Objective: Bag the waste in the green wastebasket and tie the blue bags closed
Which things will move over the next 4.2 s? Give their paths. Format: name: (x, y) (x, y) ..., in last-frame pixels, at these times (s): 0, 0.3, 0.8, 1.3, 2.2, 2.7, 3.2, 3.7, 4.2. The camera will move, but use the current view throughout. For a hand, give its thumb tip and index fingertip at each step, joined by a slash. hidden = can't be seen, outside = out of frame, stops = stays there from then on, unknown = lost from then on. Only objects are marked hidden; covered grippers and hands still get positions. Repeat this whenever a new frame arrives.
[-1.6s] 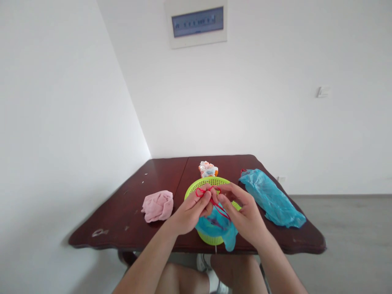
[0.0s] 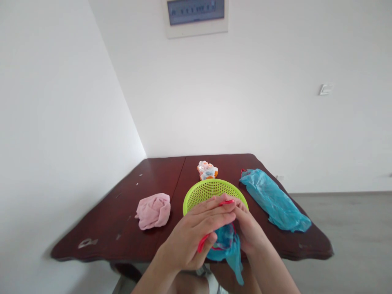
blue drawstring trash bag: (225, 245) (219, 245) (218, 222) (218, 220) (212, 234) (203, 224) (219, 225) (229, 214) (224, 179)
left hand: (220, 241)/(237, 216) (211, 235)/(230, 215) (190, 231)/(205, 256) (165, 235)/(176, 256) (199, 245)/(201, 255) (204, 232)/(202, 214) (211, 233)/(216, 228) (203, 247)/(208, 227) (177, 233)/(178, 213)
right hand: (224, 202)/(219, 204) (221, 211)/(218, 212) (231, 183)/(230, 190) (237, 184)/(239, 189) (221, 241)/(210, 213) (201, 223)/(191, 205) (224, 231)/(219, 203) (240, 206)/(239, 208) (235, 171)/(235, 153)

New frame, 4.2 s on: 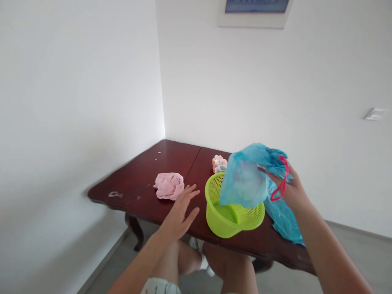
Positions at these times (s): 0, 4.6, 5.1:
blue drawstring trash bag: (251, 176) (267, 208) (267, 208)
blue drawstring trash bag: (285, 219) outside outside
left hand: (196, 208)/(199, 192) outside/(203, 292) outside/(201, 275)

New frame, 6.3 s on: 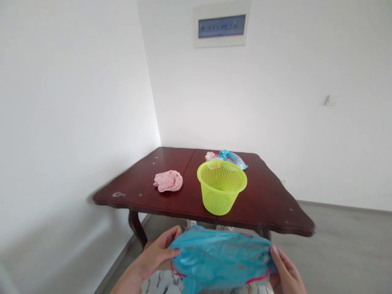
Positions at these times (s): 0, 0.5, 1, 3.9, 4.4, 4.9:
blue drawstring trash bag: (222, 258) (226, 254) (209, 196) (219, 170) (221, 172) (219, 175)
left hand: (180, 250)/(174, 244) (180, 267)/(189, 248) (184, 161)/(182, 157) (206, 161)/(198, 163) (208, 155)/(208, 161) (206, 164)/(204, 161)
right hand: (269, 247)/(263, 245) (267, 231)/(259, 229) unknown

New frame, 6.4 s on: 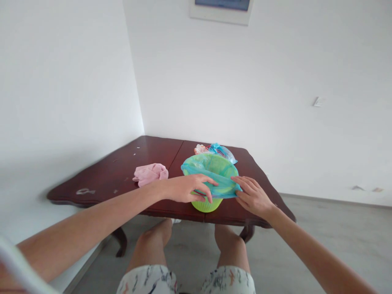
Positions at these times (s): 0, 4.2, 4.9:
blue drawstring trash bag: (210, 176) (204, 169) (204, 169)
orange and white snack wrapper: (200, 149) (173, 126) (204, 169)
left hand: (206, 202)/(214, 205) (174, 132)/(171, 134) (201, 166)/(200, 170)
right hand: (237, 195)/(236, 198) (215, 196)/(219, 189) (244, 217)/(240, 213)

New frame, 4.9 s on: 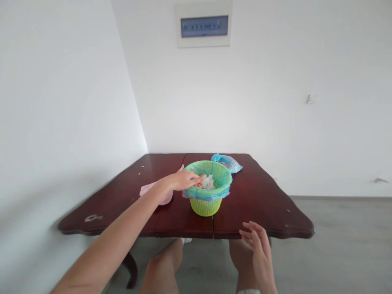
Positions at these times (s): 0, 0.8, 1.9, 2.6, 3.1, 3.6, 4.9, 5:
blue drawstring trash bag: (208, 180) (206, 180) (209, 176) (215, 182) (211, 194) (208, 178) (206, 170) (207, 172)
left hand: (202, 179)/(202, 183) (192, 197)/(193, 197) (194, 151)/(189, 159) (179, 186)/(182, 174) (171, 199)/(172, 191) (163, 151)/(155, 167) (184, 120)/(194, 120) (195, 118)/(204, 119)
right hand: (253, 229)/(249, 224) (221, 199)/(219, 198) (224, 156)/(231, 162) (243, 172)/(247, 172) (238, 203)/(250, 204) (252, 160)/(250, 167) (224, 148)/(235, 127) (221, 142)/(231, 125)

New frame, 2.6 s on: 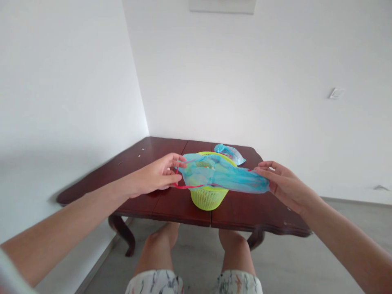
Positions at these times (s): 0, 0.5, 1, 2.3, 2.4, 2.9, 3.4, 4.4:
blue drawstring trash bag: (219, 174) (214, 186) (213, 169) (213, 161) (213, 163) (214, 167) (211, 170) (207, 167)
left hand: (182, 175)/(186, 163) (171, 188)/(173, 179) (165, 134)/(156, 152) (197, 95)/(208, 99) (211, 94)/(220, 99) (261, 133)/(236, 138) (230, 117)/(222, 140) (226, 122)/(220, 143)
right hand: (255, 168)/(258, 168) (245, 201)/(258, 202) (271, 156)/(266, 164) (243, 138)/(257, 113) (241, 129)/(254, 109) (233, 96)/(237, 116) (232, 128)/(237, 143) (228, 166)/(224, 160)

